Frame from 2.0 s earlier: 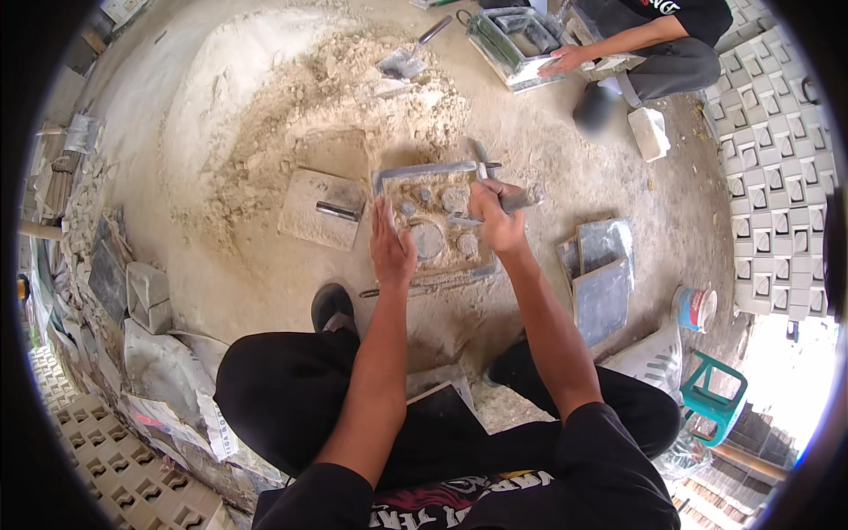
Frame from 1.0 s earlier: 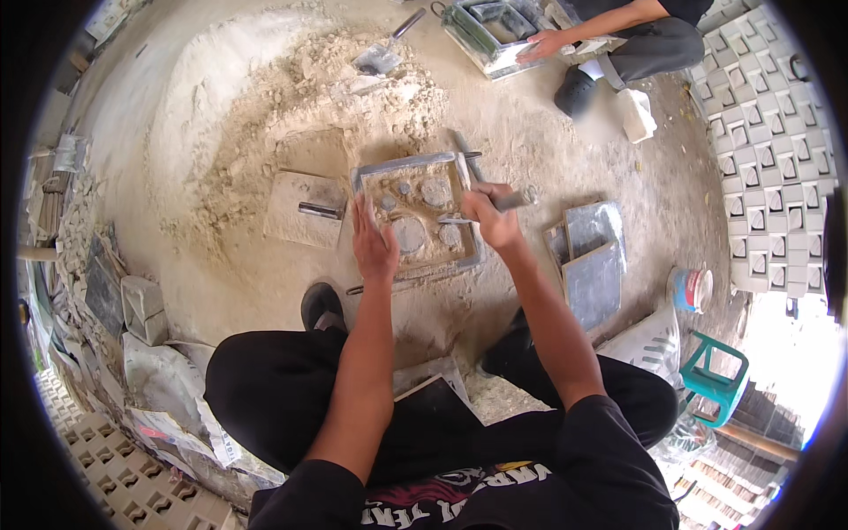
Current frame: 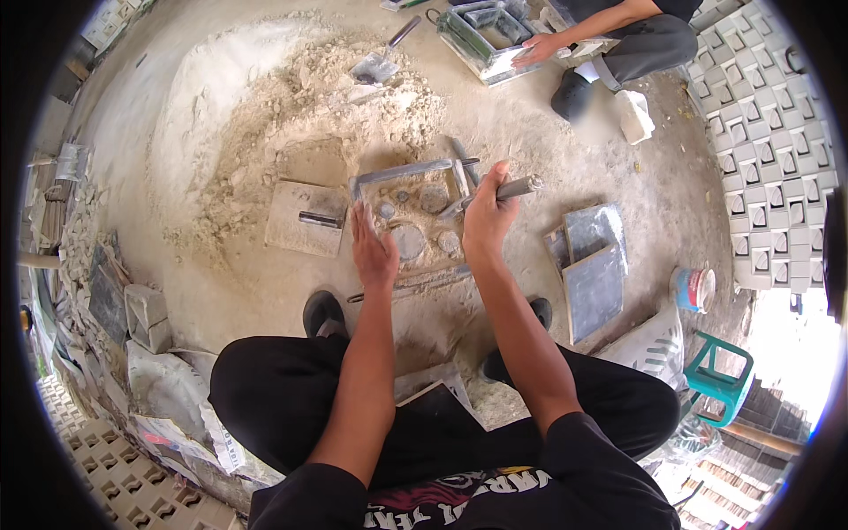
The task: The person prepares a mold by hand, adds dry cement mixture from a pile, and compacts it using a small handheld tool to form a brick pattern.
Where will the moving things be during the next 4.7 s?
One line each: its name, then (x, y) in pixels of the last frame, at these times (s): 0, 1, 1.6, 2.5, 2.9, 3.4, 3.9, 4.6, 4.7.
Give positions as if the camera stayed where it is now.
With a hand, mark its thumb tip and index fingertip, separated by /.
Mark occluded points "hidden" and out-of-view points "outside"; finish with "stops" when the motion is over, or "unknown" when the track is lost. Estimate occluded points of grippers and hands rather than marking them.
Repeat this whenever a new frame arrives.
metal hand tamper with flat blade: (488, 197) (505, 155) (473, 136) (461, 141) (447, 150) (447, 136) (467, 150) (467, 148) (453, 162)
right hand: (504, 163)/(487, 191) (501, 116)/(498, 154) (450, 129)/(465, 151) (442, 140)/(448, 154) (409, 149)/(417, 161) (433, 104)/(442, 135) (460, 121)/(460, 149) (457, 116)/(457, 149) (440, 130)/(441, 162)

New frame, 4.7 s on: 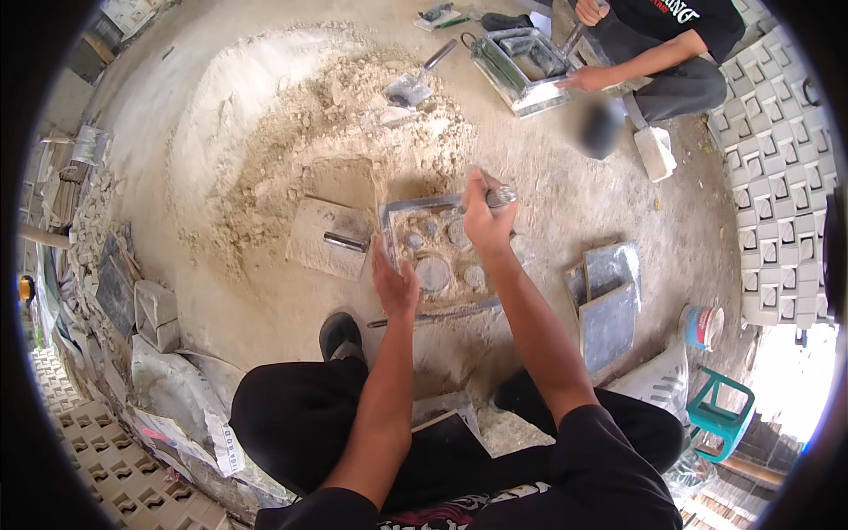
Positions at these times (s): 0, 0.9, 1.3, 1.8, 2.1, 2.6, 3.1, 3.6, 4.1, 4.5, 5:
metal hand tamper with flat blade: (486, 203) (456, 204) (426, 208) (424, 200) (419, 199) (429, 221) (444, 212) (441, 200) (449, 192) (483, 206) (506, 195)
left hand: (403, 260)/(380, 235) (381, 256)/(372, 253) stops
right hand: (475, 169)/(474, 201) (443, 171)/(443, 206) (409, 172)/(413, 205) (415, 168)/(417, 203) (401, 170)/(406, 203) (412, 186)/(415, 216) (426, 185)/(434, 217) (417, 169)/(421, 202) (417, 165)/(420, 195) (467, 173)/(461, 202) (497, 162)/(489, 196)

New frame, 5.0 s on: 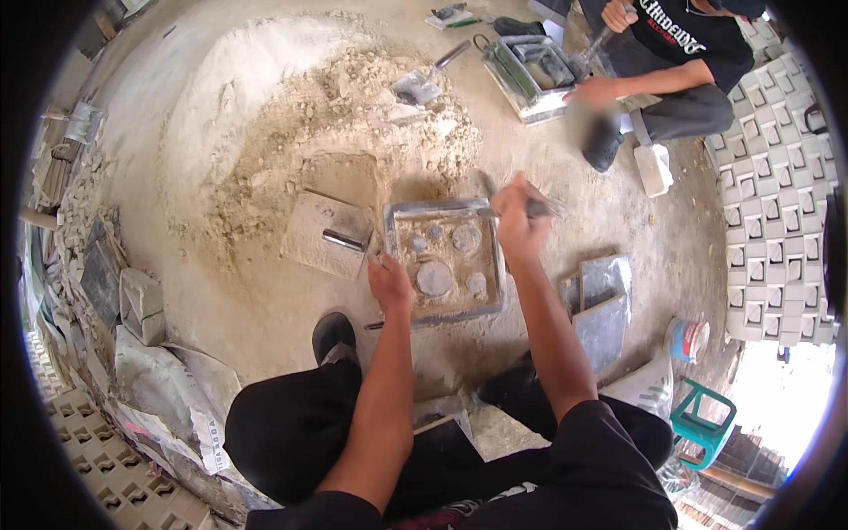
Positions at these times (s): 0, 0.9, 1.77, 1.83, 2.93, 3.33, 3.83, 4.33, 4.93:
metal hand tamper with flat blade: (523, 209) (520, 215) (455, 195) (456, 199) (430, 230) (425, 258) (425, 268) (444, 277) (432, 296)
left hand: (383, 256)/(377, 254) (385, 260)/(377, 255) (383, 258)/(382, 255) (382, 258)/(383, 254) (353, 260)/(380, 258) (356, 276)/(378, 270) stops
right hand: (517, 176)/(505, 208) (501, 177)/(496, 210) (427, 184)/(434, 209) (428, 181)/(436, 206) (401, 221)/(403, 218) (398, 253)/(399, 260) (392, 268)/(397, 267) (407, 269)/(417, 279) (400, 292)/(413, 301)

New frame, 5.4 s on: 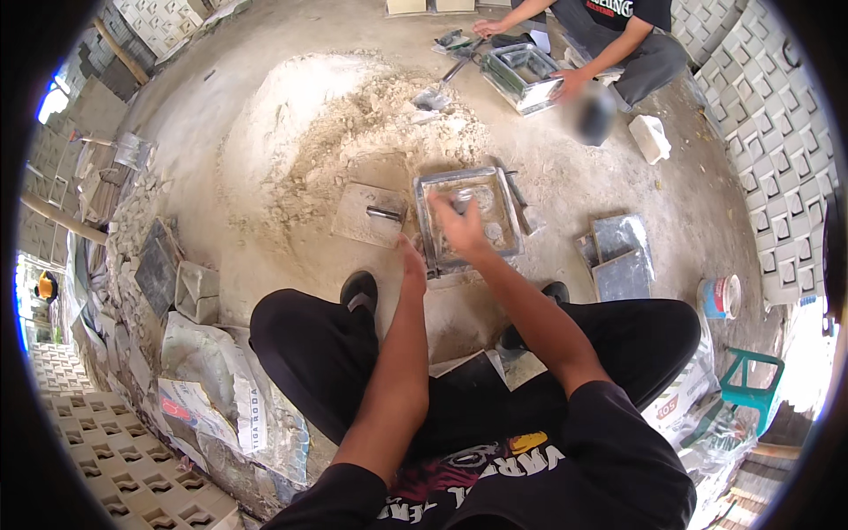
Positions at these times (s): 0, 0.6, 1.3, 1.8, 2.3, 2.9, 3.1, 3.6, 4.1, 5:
metal hand tamper with flat blade: (458, 205) (449, 188) (457, 206) (477, 191) (461, 192) (462, 221) (474, 207) (461, 232) (465, 211) (466, 187)
right hand: (430, 197)/(432, 209) (421, 181)/(424, 188) (431, 191)/(430, 204) (457, 173)/(455, 203) (441, 174)/(440, 205) (453, 192)/(455, 224) (458, 183)/(459, 218) (452, 205)/(454, 232) (451, 191)/(450, 221) (449, 170)/(447, 194)

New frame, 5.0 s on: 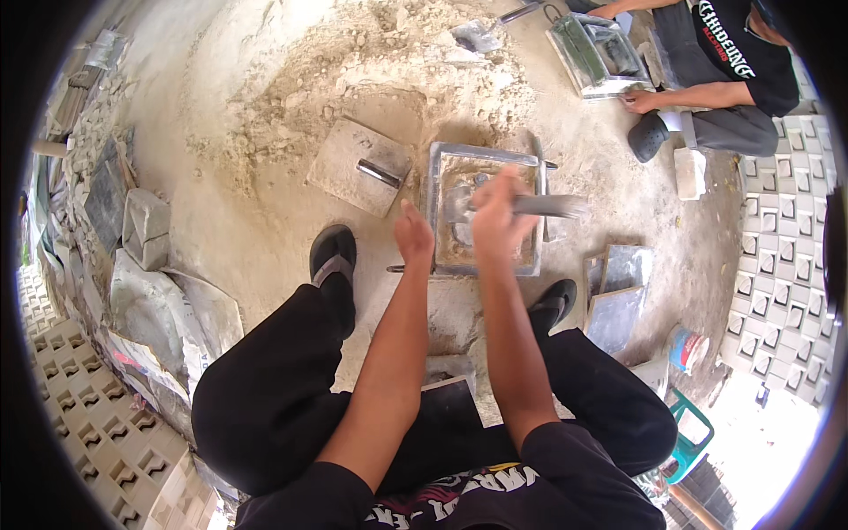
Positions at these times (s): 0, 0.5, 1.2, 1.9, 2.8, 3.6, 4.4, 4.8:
metal hand tamper with flat blade: (517, 204) (497, 185) (500, 150) (500, 169) (516, 163) (514, 141) (495, 177) (501, 192)
right hand: (500, 170)/(488, 205) (488, 148)/(474, 180) (490, 119)/(477, 151) (482, 136)/(471, 163) (502, 134)/(488, 162) (491, 115)/(484, 147) (480, 143)/(472, 177) (490, 158)/(480, 191)

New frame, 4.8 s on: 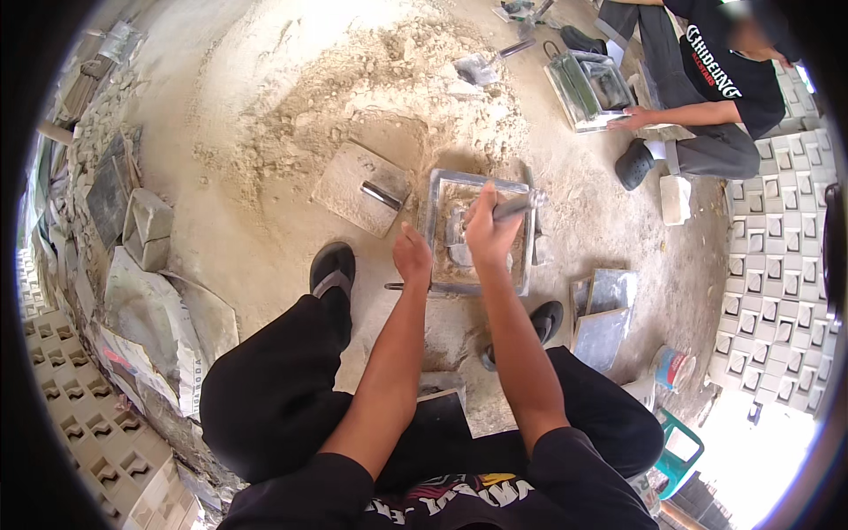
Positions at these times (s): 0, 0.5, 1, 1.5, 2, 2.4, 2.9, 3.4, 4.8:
metal hand tamper with flat blade: (497, 213) (513, 232) (490, 269) (498, 268) (486, 292) (491, 302) (500, 280) (493, 287) (531, 269)
left hand: (405, 222)/(417, 241) (404, 221)/(416, 240) (405, 223)/(418, 241) (404, 219)/(412, 236) (404, 222)/(417, 239) (402, 221)/(411, 237) (404, 219)/(415, 237) (418, 226)/(413, 221) (493, 165)/(475, 172)
right hand: (488, 182)/(477, 212) (497, 204)/(486, 236) (480, 236)/(473, 268) (475, 260)/(487, 273) (465, 285)/(483, 297) (464, 293)/(480, 300) (469, 275)/(485, 288) (473, 279)/(485, 294) (513, 248)/(514, 271)

